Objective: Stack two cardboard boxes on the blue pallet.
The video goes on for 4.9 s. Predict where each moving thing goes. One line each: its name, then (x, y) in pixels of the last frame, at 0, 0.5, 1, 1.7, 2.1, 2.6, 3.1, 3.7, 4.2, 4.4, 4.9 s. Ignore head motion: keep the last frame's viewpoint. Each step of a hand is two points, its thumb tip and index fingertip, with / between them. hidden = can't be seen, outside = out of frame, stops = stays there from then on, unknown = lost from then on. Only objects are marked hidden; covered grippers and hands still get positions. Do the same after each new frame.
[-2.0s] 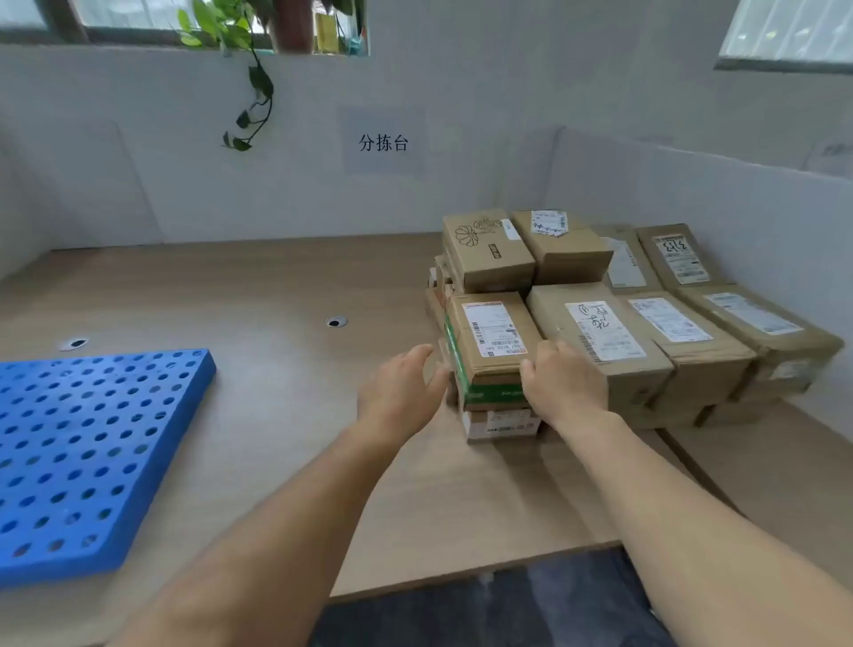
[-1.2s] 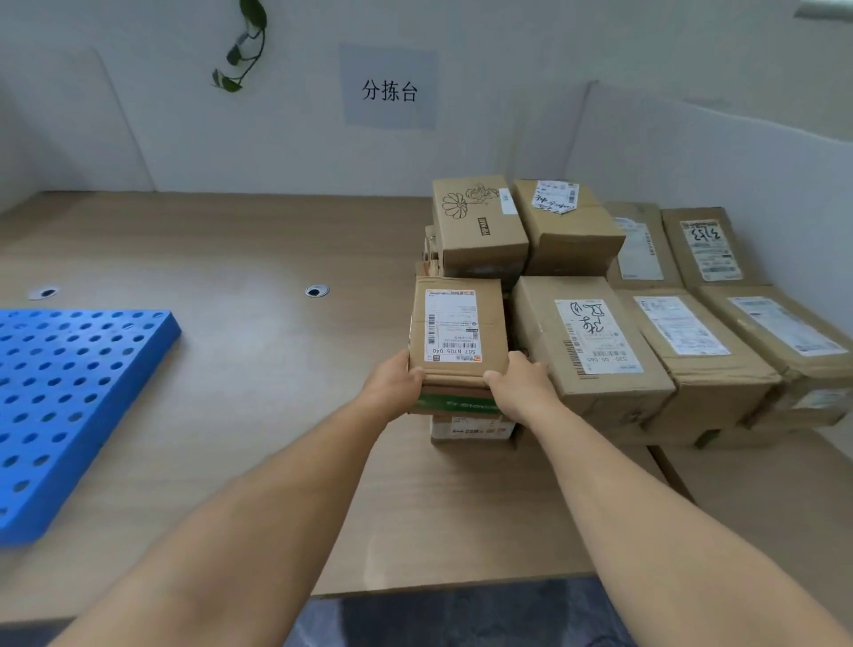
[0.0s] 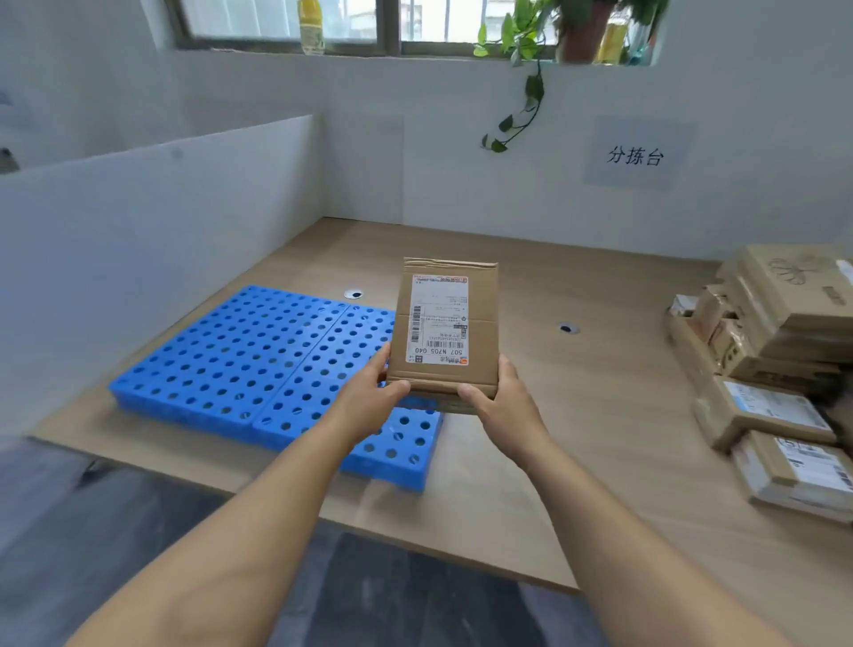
cardboard box with green tape: (445, 330) (302, 313) (259, 301) (230, 291) (237, 292) (259, 294) stops
left hand: (403, 379)/(398, 333) (259, 350)/(252, 317) (218, 336)/(214, 297) (181, 317)/(191, 288) (193, 320)/(202, 305) (206, 322)/(220, 303) (205, 319)/(217, 312) (187, 315)/(192, 293) (181, 280)/(170, 256) (204, 302)/(194, 269) (333, 366)/(324, 313)
right hand: (460, 384)/(478, 352) (308, 349)/(334, 326) (259, 324)/(283, 310) (221, 315)/(251, 293) (225, 324)/(251, 309) (249, 329)/(268, 311) (246, 327)/(262, 311) (260, 323)/(284, 302) (250, 288)/(271, 269) (255, 307)/(281, 283) (369, 409)/(405, 373)

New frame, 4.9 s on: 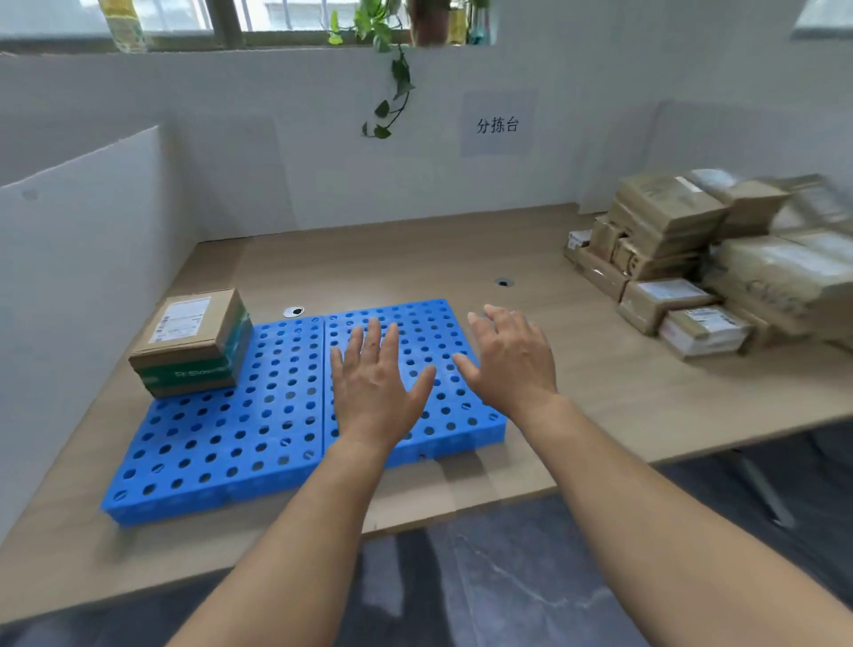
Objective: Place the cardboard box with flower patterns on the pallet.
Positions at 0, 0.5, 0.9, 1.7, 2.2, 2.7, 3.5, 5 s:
cardboard box with flower drawing: (665, 211) (665, 211) (665, 211) (665, 211) (649, 219) (652, 211) (568, 237) (211, 406)
left hand: (429, 359)/(388, 314) (613, 353)/(574, 300) (704, 307)/(667, 265) (705, 207)/(671, 192) (675, 211)/(669, 212) (682, 222)/(682, 193) (616, 268)/(588, 233) (195, 481)/(143, 448)
right hand: (462, 388)/(480, 345) (633, 347)/(661, 310) (719, 317)/(742, 300) (739, 206)/(742, 204) (720, 204)/(713, 213) (716, 218)/(714, 198) (640, 261)/(633, 227) (260, 440)/(262, 388)

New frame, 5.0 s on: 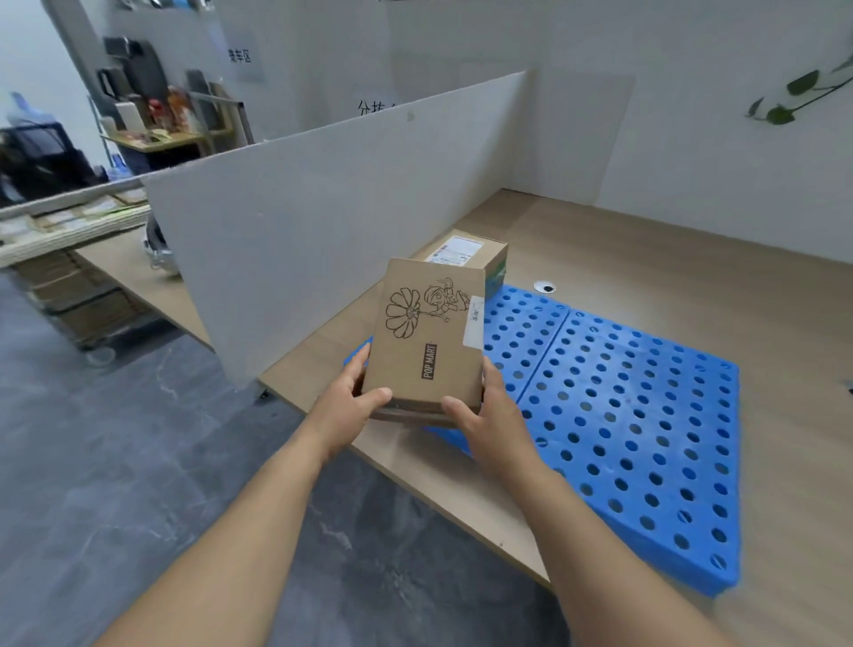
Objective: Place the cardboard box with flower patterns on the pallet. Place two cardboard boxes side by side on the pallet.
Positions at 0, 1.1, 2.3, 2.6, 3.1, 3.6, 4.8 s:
cardboard box with flower drawing: (428, 339) (401, 318) (412, 323) (397, 319) stops
left hand: (386, 393)/(371, 344) (350, 352)/(355, 312) (341, 352)/(358, 340) (330, 303)/(340, 280) (405, 290)/(409, 254) (591, 381)/(589, 315) outside
right hand: (444, 395)/(471, 350) (370, 364)/(419, 343) (396, 381)/(416, 361) (427, 355)/(450, 335) (466, 317)/(491, 301) (613, 427)/(662, 416) outside

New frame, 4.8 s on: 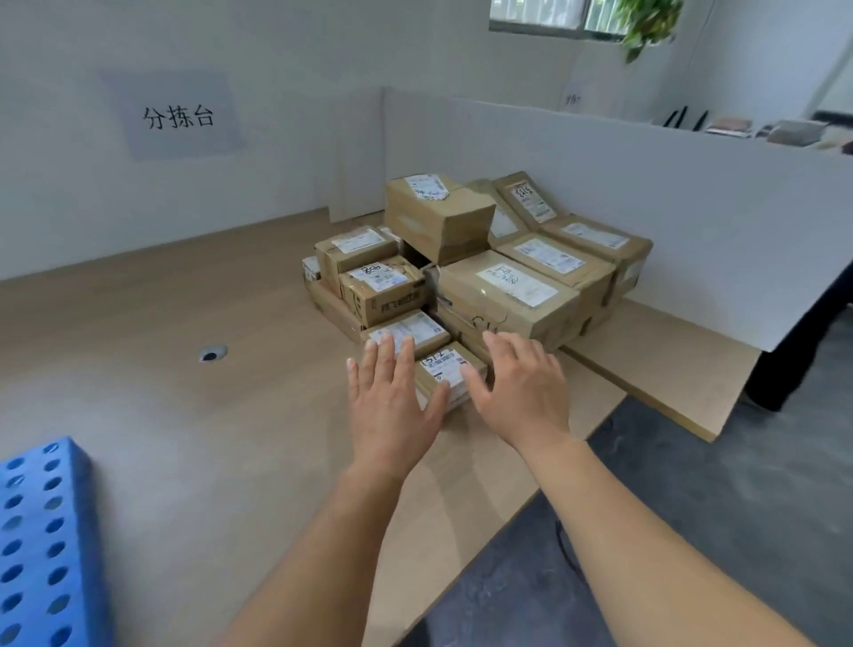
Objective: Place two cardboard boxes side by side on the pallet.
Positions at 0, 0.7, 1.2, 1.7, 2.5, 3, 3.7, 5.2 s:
pale cardboard box with handwritten label: (507, 300) (507, 300) (512, 299) (522, 300) (423, 311) (237, 410) outside outside
left hand: (444, 372)/(403, 324) (510, 309)/(468, 288) (533, 306)/(507, 299) (549, 334)/(524, 296) (475, 385)/(416, 337) (273, 563)/(175, 503) outside outside
right hand: (469, 371)/(490, 346) (559, 286)/(572, 275) (570, 284)/(573, 285) (577, 317)/(561, 290) (500, 353)/(482, 297) (358, 482)/(328, 383) outside outside

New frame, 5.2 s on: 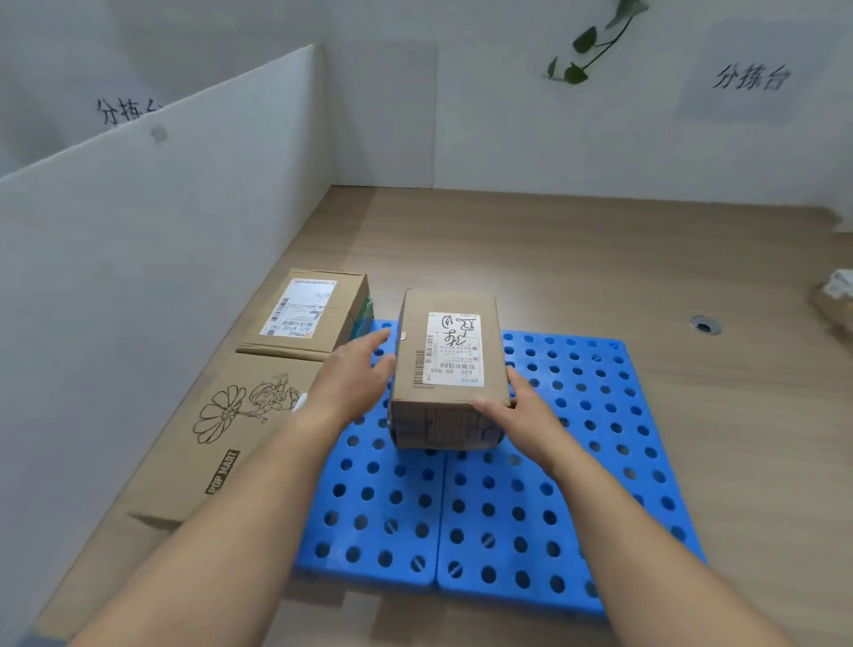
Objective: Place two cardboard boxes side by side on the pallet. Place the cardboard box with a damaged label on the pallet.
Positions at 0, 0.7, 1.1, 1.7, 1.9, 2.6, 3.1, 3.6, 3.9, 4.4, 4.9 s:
pale cardboard box with handwritten label: (449, 363) (408, 334) (406, 334) (401, 327) stops
left hand: (387, 350)/(387, 321) (314, 342)/(323, 324) (315, 341)/(322, 324) (430, 337)/(434, 302) (483, 384)/(483, 346) outside outside outside outside outside outside
right hand: (478, 396)/(490, 363) (412, 357)/(434, 332) (411, 356)/(442, 331) (478, 358)/(488, 326) (524, 410)/(529, 382) outside outside outside outside outside outside

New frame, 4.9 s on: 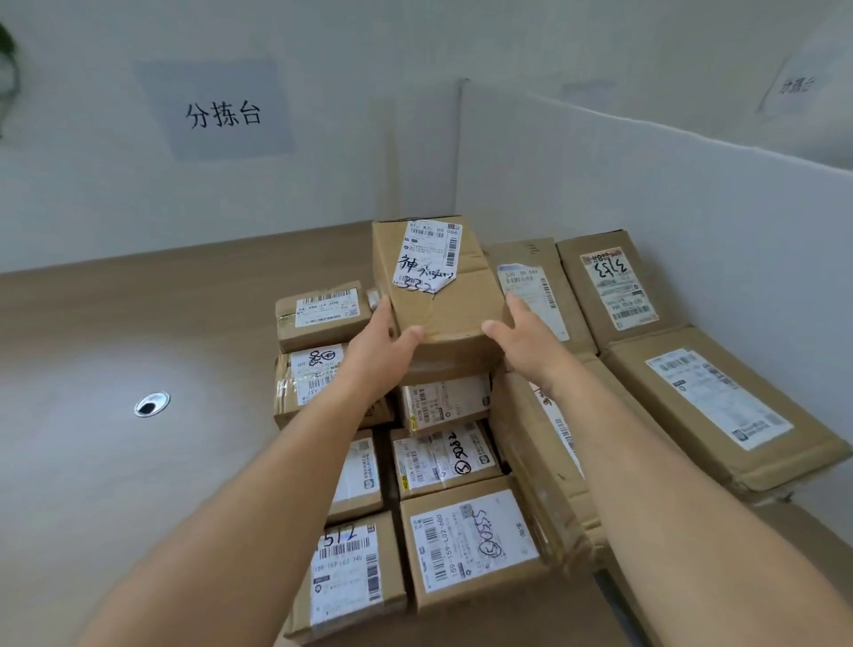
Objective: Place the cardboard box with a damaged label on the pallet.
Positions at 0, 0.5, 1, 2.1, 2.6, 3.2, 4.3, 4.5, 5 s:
cardboard box with torn label: (439, 293) (401, 290) (273, 365) outside outside outside outside outside outside
left hand: (422, 324)/(406, 291) (382, 387)/(359, 310) (238, 530)/(184, 438) unknown
right hand: (483, 318)/(505, 289) (449, 366)/(475, 303) (327, 489)/(354, 388) unknown

